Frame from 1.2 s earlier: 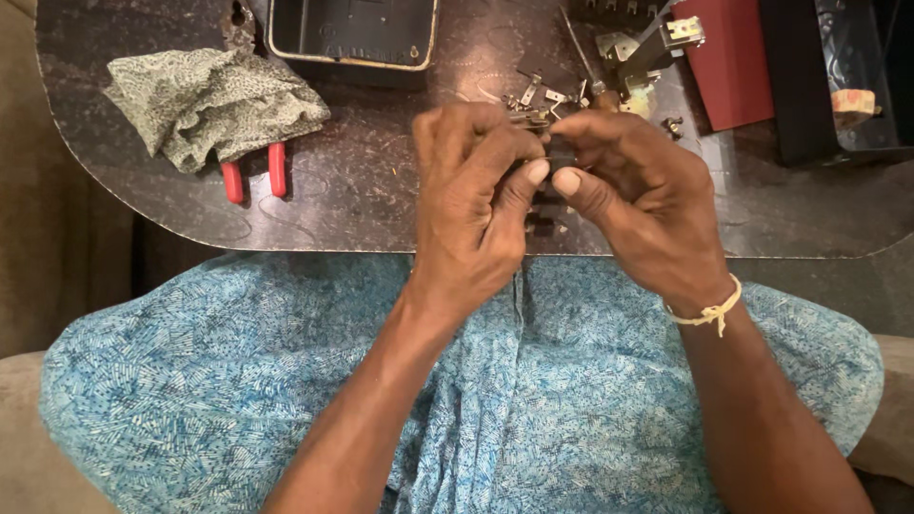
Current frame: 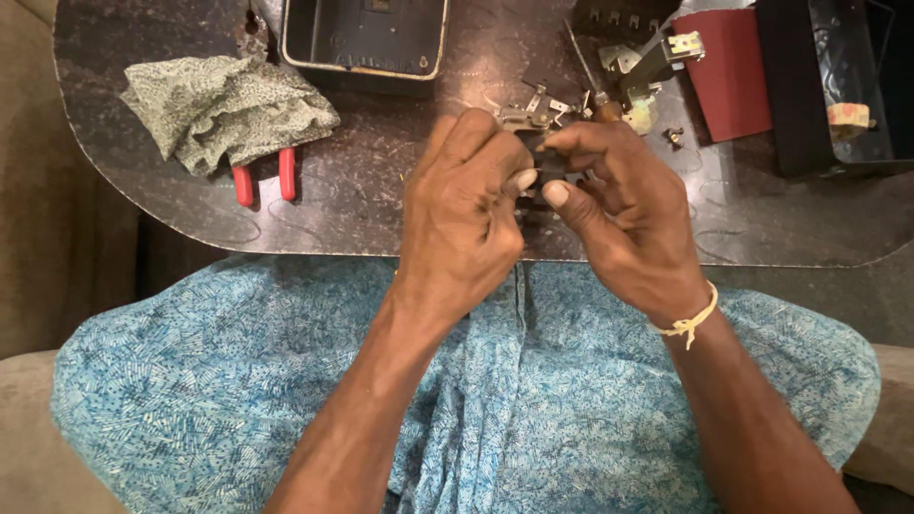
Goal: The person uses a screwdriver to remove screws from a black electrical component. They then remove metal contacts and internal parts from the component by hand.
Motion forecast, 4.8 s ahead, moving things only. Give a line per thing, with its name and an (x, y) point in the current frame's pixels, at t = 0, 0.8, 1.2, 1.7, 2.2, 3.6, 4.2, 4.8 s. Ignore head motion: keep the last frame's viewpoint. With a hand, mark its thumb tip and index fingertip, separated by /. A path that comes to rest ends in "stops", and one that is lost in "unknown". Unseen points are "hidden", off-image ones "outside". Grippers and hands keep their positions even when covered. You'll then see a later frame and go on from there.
black plastic contact carrier with metal contacts: (540, 171) (541, 161) (575, 144) (592, 134) (567, 159) (543, 185) stops
small brass contact strip: hidden hidden (490, 141) (447, 155) hidden (432, 146) stops
left hand: (514, 180)/(514, 177) (515, 181)/(525, 179) (465, 145)/(482, 144) (431, 155)/(429, 154) (530, 169)/(526, 118) (523, 181)/(522, 174) (522, 180)/(525, 170) (514, 183)/(530, 168)
right hand: (543, 195)/(550, 142) (549, 194)/(556, 140) (600, 164)/(606, 128) (638, 136)/(653, 108) (604, 156)/(614, 122) (566, 181)/(569, 181) (554, 182)/(574, 183) (551, 179)/(569, 178)

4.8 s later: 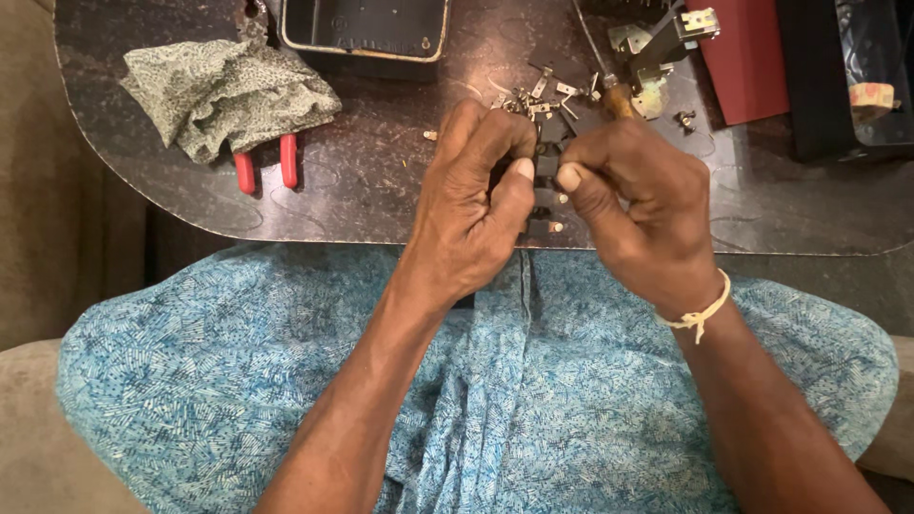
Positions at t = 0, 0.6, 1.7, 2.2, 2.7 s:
left hand: (517, 173)/(534, 157) (516, 181)/(524, 162) (519, 182)/(527, 170) (537, 162)/(531, 167) (540, 175)/(533, 163)
right hand: (556, 168)/(575, 167) (554, 174)/(573, 187) (575, 161)/(570, 177) (578, 174)/(576, 172) (573, 177)/(576, 174)

